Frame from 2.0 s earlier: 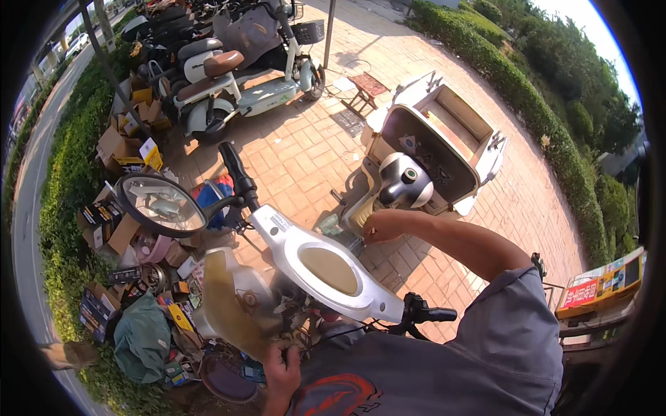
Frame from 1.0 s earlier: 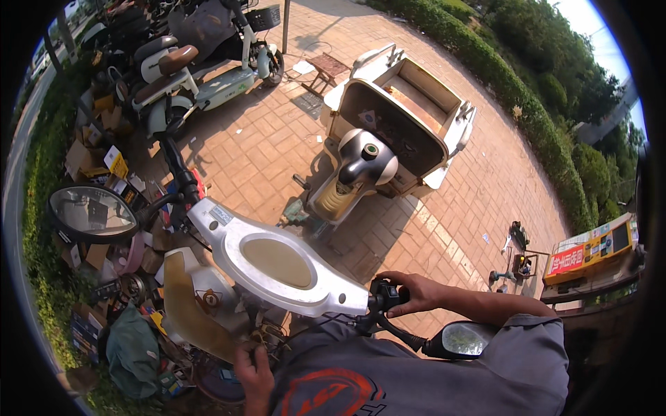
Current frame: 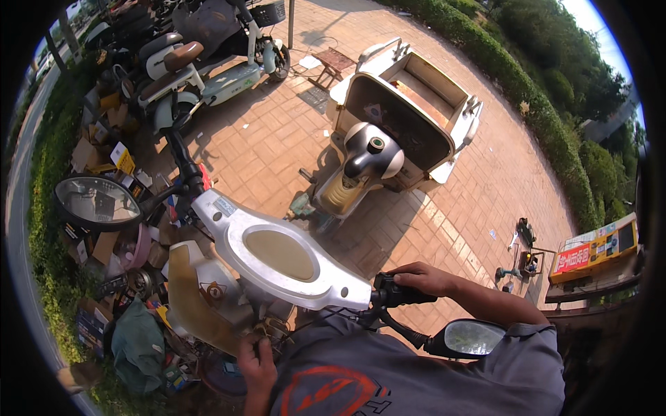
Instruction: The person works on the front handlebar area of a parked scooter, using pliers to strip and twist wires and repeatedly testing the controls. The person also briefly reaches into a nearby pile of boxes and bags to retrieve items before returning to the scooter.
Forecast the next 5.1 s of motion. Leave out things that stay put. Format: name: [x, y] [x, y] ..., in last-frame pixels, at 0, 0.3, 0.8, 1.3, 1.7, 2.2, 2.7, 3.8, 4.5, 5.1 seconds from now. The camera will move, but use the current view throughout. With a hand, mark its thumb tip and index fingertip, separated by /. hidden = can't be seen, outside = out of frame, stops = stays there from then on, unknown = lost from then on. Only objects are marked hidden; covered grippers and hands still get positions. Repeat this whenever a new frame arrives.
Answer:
right hand: [395, 279]/[386, 278] [396, 278]/[390, 281] [399, 285]/[391, 277] [404, 293]/[404, 276] [400, 303]/[400, 284] [400, 300]/[401, 277] [400, 300]/[401, 279] [390, 308]/[388, 267] [392, 309]/[390, 267] [426, 269]/[410, 257]

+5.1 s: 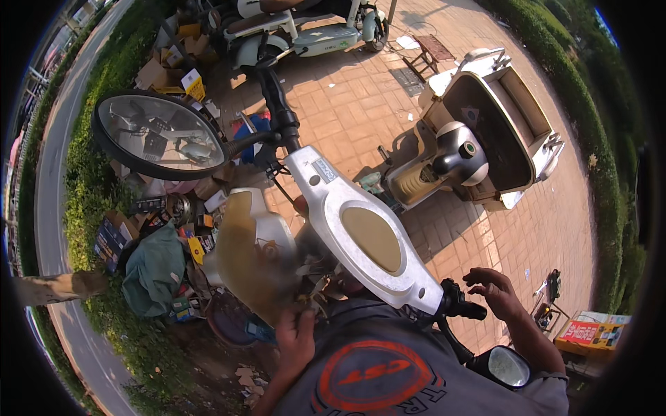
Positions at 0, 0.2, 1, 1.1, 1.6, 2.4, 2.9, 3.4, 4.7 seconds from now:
bundle of thin electrical wires: [310, 297] [310, 299] [303, 322] [302, 321] [300, 331] [301, 330] [303, 333] [302, 333] [299, 320]
left hand: [308, 312]/[308, 309] [314, 318]/[312, 316] [318, 350]/[319, 348] [317, 352]/[317, 349] [309, 350]/[310, 347] [308, 355]/[310, 349] [302, 349]/[299, 342] [303, 346]/[298, 337] [299, 338]/[302, 334]
right hand: [487, 289]/[473, 271] [502, 265]/[491, 253] [353, 363]/[340, 348] [336, 371]/[325, 357] [324, 355]/[312, 342] [318, 346]/[307, 337] [315, 344]/[309, 339] [319, 349]/[305, 344] [305, 346]/[303, 337]

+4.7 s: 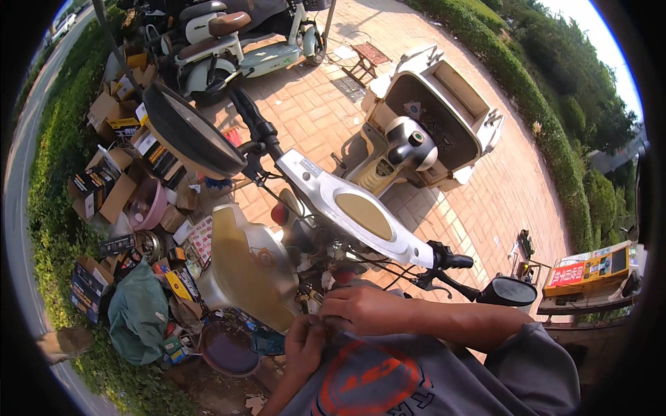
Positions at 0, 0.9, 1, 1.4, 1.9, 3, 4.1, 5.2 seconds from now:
bundle of thin electrical wires: [315, 305] hidden hidden hidden hidden [302, 310] [306, 310] [309, 310]
small ignition key: hidden [315, 217] [312, 220] [311, 224] [306, 232] hidden hidden hidden
left hand: [318, 325]/[319, 321] [283, 319]/[272, 319] [282, 322]/[272, 323] [282, 319]/[271, 321] [283, 321]/[272, 323] [297, 327]/[300, 327] [308, 321]/[297, 311] [314, 330]/[312, 321]
right hand: [331, 324]/[327, 315] [325, 220]/[319, 226] [322, 226]/[317, 233] [321, 224]/[312, 224] [312, 231]/[311, 233] [321, 321]/[307, 307] [330, 326]/[326, 320] [334, 315]/[329, 308]

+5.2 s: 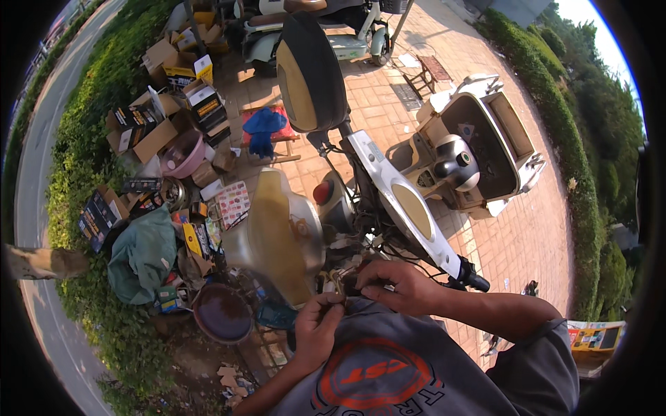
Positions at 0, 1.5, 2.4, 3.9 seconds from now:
left hand: [338, 307]/[338, 298] [325, 306]/[327, 306] [327, 312]/[322, 312] [339, 318]/[337, 313]
right hand: [366, 294]/[363, 286] [553, 246]/[548, 238] [450, 288]/[458, 257] [452, 287]/[460, 251]

